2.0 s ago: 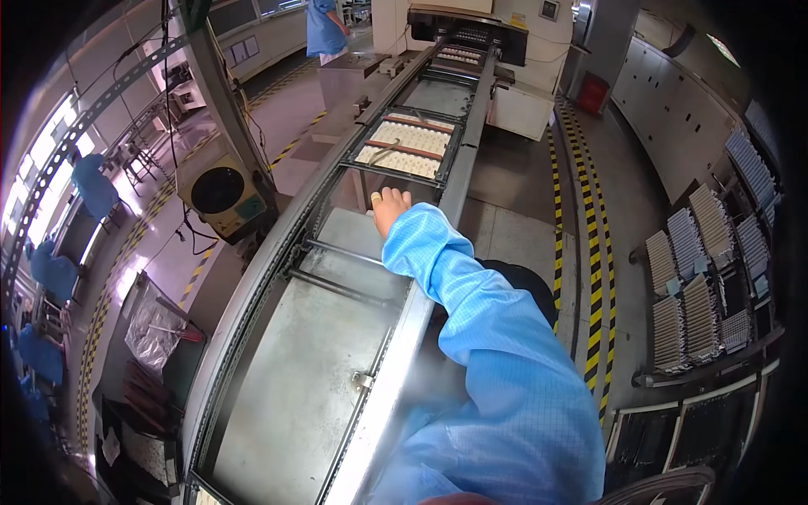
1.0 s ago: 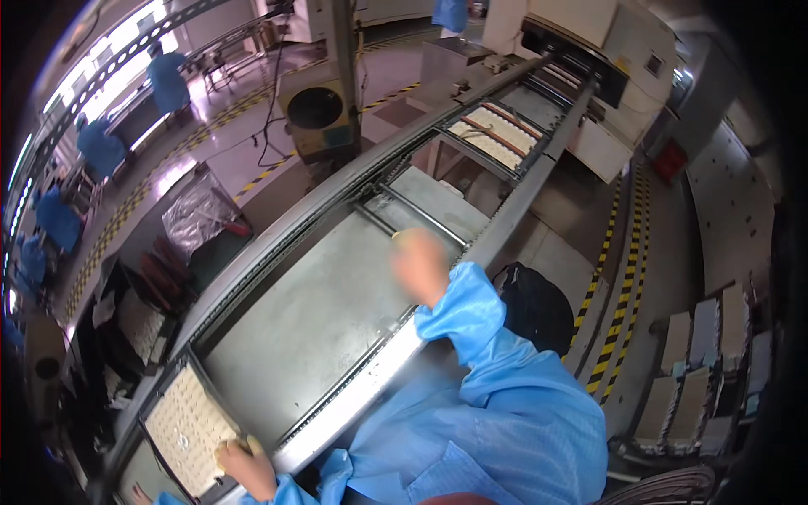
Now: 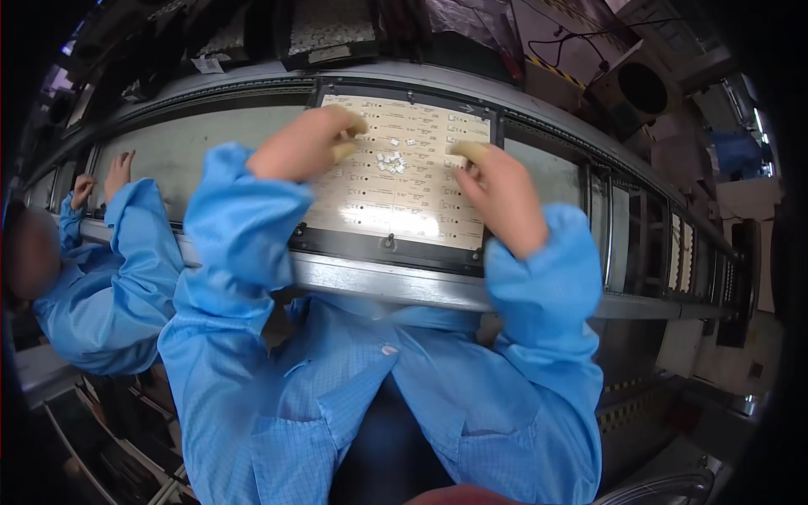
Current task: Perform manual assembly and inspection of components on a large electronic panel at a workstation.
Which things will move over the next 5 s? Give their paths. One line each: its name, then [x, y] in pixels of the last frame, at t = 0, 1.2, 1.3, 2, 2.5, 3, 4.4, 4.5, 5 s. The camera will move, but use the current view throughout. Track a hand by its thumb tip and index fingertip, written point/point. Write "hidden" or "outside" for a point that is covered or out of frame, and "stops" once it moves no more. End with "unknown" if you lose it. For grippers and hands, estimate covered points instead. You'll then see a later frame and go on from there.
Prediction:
small white connector: hidden hidden hidden hidden hidden [464, 151] [446, 193] [443, 190] hidden
left hand: [351, 147]/[360, 130] [381, 121]/[382, 111] [377, 108]/[383, 103] [368, 102]/[380, 91] [344, 80]/[348, 67] [283, 128]/[288, 113] [310, 167]/[320, 154] [296, 173]/[305, 157] [335, 199]/[338, 179]
right hand: [465, 172]/[463, 153] [486, 176]/[481, 165] [485, 177]/[482, 168] [509, 168]/[512, 162] [480, 174]/[473, 157] [468, 160]/[466, 143] [454, 196]/[456, 188] [452, 194]/[454, 190] [469, 196]/[467, 186]

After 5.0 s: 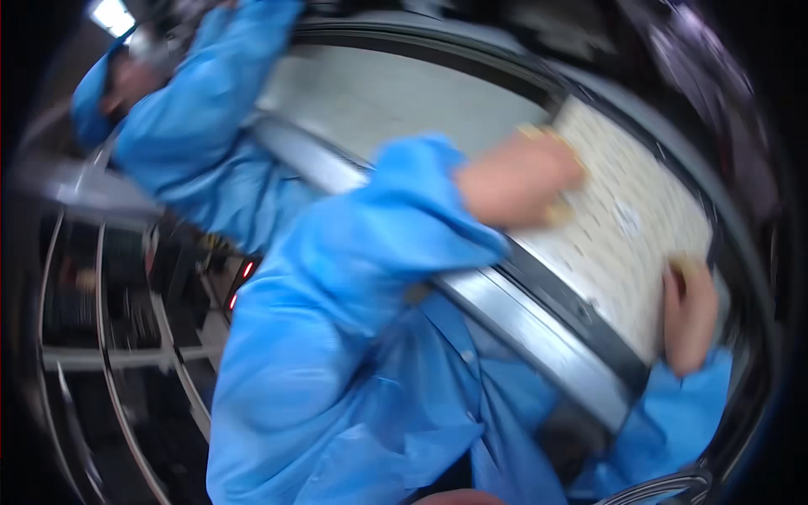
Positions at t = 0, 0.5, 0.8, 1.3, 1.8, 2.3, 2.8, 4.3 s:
left hand: [555, 202]/[565, 182] [575, 197]/[586, 187] [591, 181]/[595, 170] [591, 175]/[600, 170] [564, 198]/[582, 192] [575, 203]/[593, 194] [573, 196]/[583, 179] [614, 203]/[622, 192]

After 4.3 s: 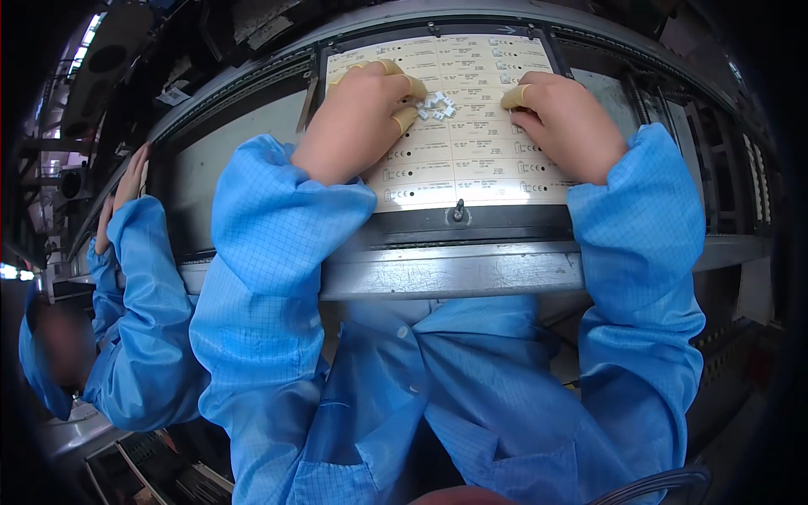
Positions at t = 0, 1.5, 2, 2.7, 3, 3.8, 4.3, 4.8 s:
small white connector: hidden hidden hidden hidden hidden hidden [526, 86] [544, 96]
small white connector: hidden hidden hidden [385, 132] [379, 157] [391, 159] hidden hidden
left hand: [413, 111]/[416, 94] [380, 158]/[384, 142] [423, 133]/[410, 119] [376, 139]/[380, 119] [368, 168]/[380, 149] [384, 169]/[391, 153] [387, 179]/[396, 164] [392, 176]/[395, 167]
right hand: [517, 111]/[516, 103] [510, 107]/[505, 92] [524, 131]/[518, 122] [524, 127]/[520, 119] [525, 130]/[518, 122] [458, 98]/[461, 89] [531, 89]/[522, 71] [553, 101]/[547, 90]

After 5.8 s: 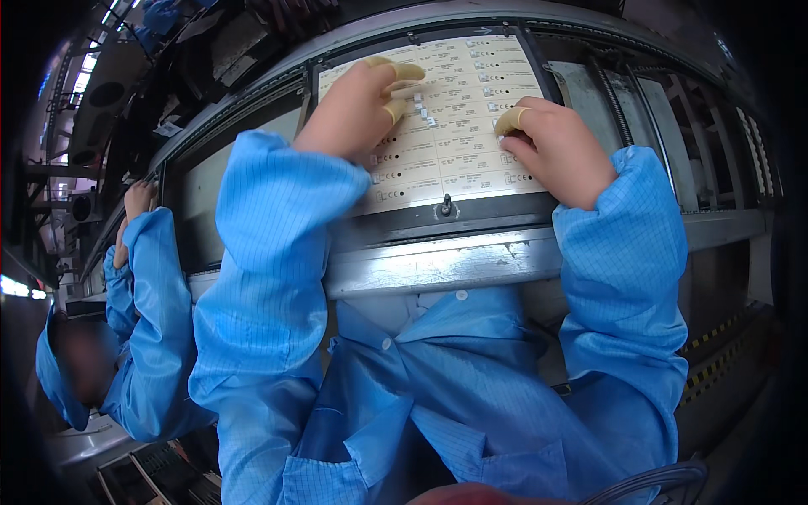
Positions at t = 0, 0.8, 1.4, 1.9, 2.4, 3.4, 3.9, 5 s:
cream circuit panel in black carrier frame: [432, 117] [432, 117] [451, 111] [544, 77] [533, 77] [534, 71] [522, 83] [306, 168]
left hand: [399, 107]/[413, 82] [368, 165]/[373, 146] [386, 195]/[383, 178] [260, 173]/[265, 158] [263, 174]/[269, 156] [263, 167]/[269, 150] [270, 176]/[278, 159] [259, 243]/[254, 232]
right hand: [510, 140]/[509, 130] [463, 114]/[447, 96] [571, 55]/[563, 41] [633, 78]/[626, 72] [616, 78]/[609, 70] [607, 83]/[598, 73] [596, 83]/[586, 71] [443, 103]/[436, 86]

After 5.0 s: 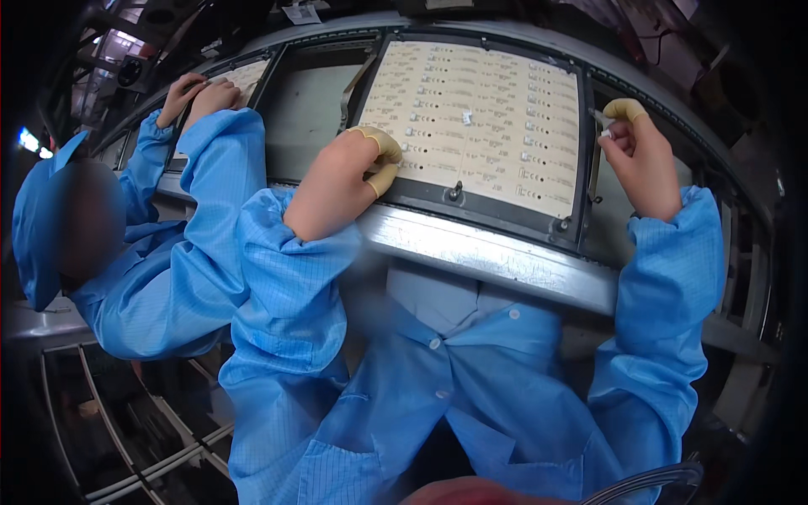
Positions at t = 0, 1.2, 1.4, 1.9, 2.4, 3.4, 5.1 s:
left hand: [392, 169]/[395, 155] [397, 176]/[403, 167] [396, 180]/[405, 168] [479, 140]/[459, 127] [480, 141]/[478, 127] [510, 201]/[518, 186] [354, 47]/[344, 48]
right hand: [605, 138]/[605, 123] [536, 184]/[538, 176] [538, 186]/[540, 179] [544, 192]/[545, 184] [540, 189]/[541, 180] [577, 136]/[576, 123] [602, 124]/[598, 109]

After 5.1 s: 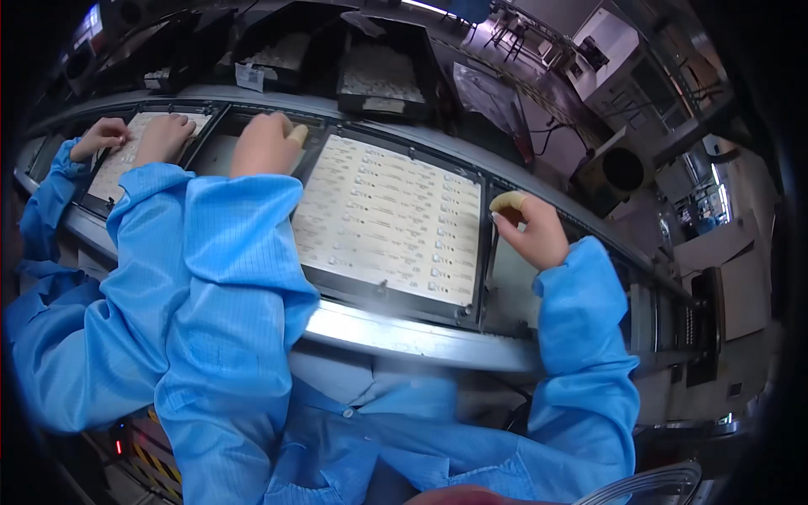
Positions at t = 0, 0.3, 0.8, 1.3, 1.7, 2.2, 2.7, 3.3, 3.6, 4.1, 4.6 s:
long dark hold-down bar: hidden hidden hidden hidden [523, 150] [501, 245] [483, 207] [471, 221] [473, 219] [471, 231] hidden
left hand: [297, 130]/[285, 128] [327, 166]/[303, 173] [357, 157]/[339, 178] [324, 151]/[318, 157] [335, 156]/[333, 156] [388, 189]/[396, 178] [431, 223]/[454, 202] [445, 211]/[467, 195] [445, 223]/[473, 204] [470, 252]/[472, 201] [470, 253]/[484, 225]
right hand: [499, 220]/[496, 208] [450, 14]/[436, 2] [490, 97]/[491, 88] [472, 105]/[473, 74] [534, 191]/[530, 153] [490, 263]/[502, 224] [467, 248]/[483, 214] [461, 260]/[472, 231] [463, 260]/[479, 266] [518, 284]/[526, 277] [471, 227]/[480, 223]

